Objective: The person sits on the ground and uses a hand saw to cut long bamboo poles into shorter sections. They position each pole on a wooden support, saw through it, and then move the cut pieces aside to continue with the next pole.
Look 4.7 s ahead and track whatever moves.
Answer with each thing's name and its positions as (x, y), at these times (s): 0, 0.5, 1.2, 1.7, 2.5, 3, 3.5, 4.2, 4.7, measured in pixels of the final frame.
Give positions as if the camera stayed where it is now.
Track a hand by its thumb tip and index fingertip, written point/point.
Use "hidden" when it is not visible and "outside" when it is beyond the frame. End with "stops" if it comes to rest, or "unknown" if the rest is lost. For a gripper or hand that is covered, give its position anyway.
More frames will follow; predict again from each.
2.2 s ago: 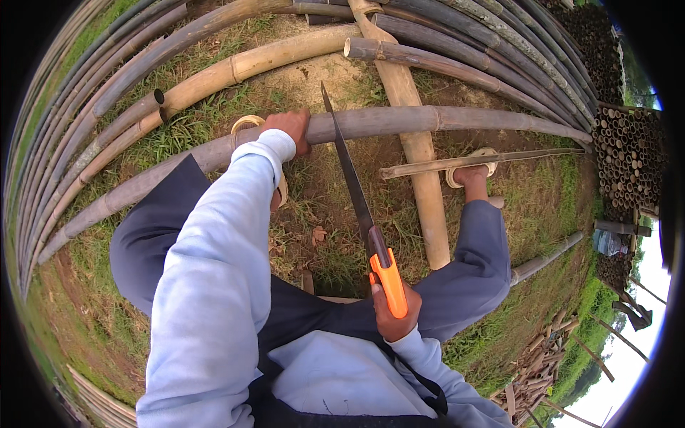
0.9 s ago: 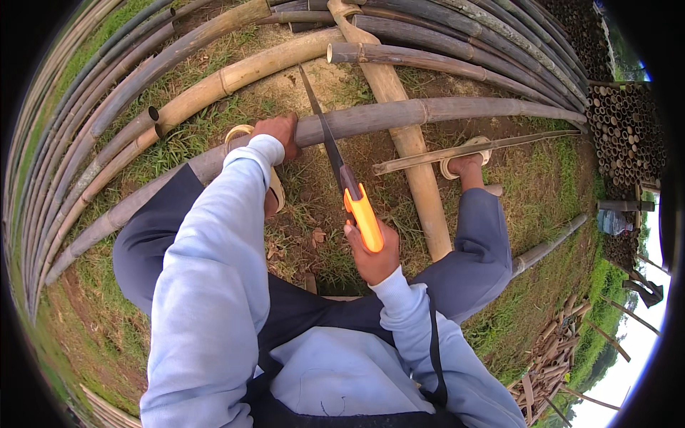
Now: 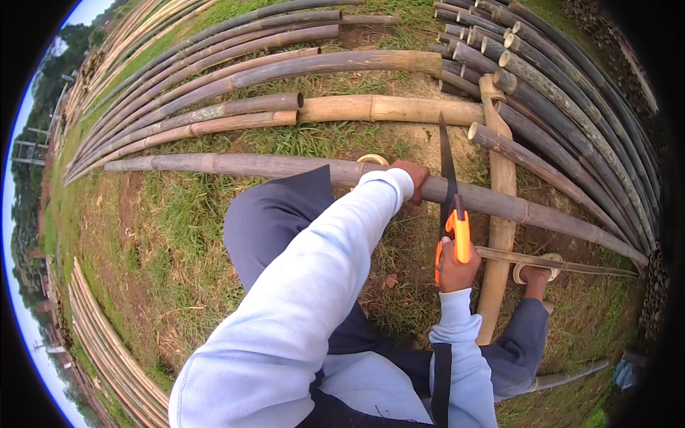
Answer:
hand saw with orange handle: (454, 198) (451, 207) (452, 216) stops
left hand: (414, 205)/(418, 181) (428, 177)/(427, 171) (424, 189)/(426, 181) (423, 192)/(426, 181) (418, 194)/(418, 181) (417, 197)/(419, 179) (417, 204)/(419, 179) (418, 202)/(418, 184) (420, 198)/(418, 184)
right hand: (444, 240)/(444, 244) (445, 245)/(446, 253) (446, 254)/(446, 264) (441, 256)/(441, 263) (436, 256)/(439, 262) stops

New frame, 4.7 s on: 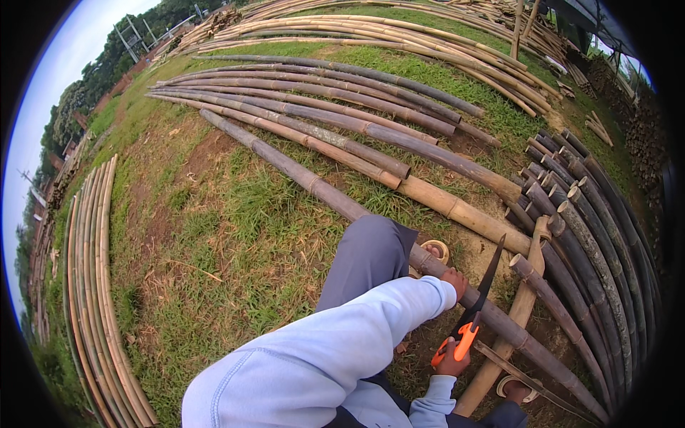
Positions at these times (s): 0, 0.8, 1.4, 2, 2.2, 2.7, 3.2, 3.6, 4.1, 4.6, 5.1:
left hand: (456, 291)/(459, 281) (457, 294)/(460, 283) (464, 245)/(467, 235) (446, 196)/(446, 184) (436, 210)/(436, 196) (444, 203)/(440, 186) (435, 204)/(424, 196) (433, 206)/(423, 197) (433, 208)/(424, 198) stops

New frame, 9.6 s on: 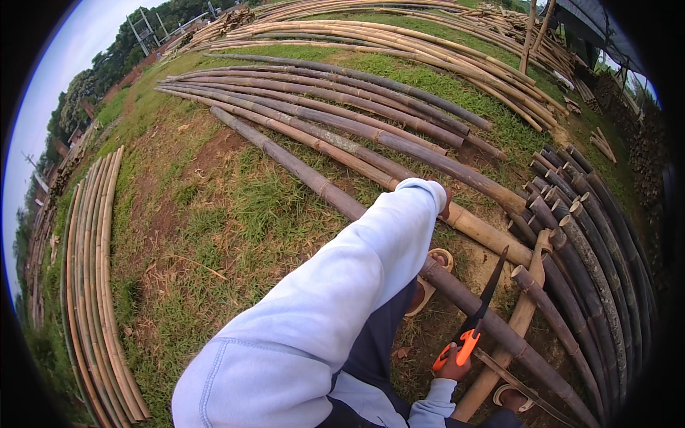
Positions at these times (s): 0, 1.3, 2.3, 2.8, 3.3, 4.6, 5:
left hand: (443, 218)/(434, 207) (443, 216)/(434, 207) (423, 217)/(418, 204) (450, 214)/(448, 199) (448, 212)/(441, 203) stops

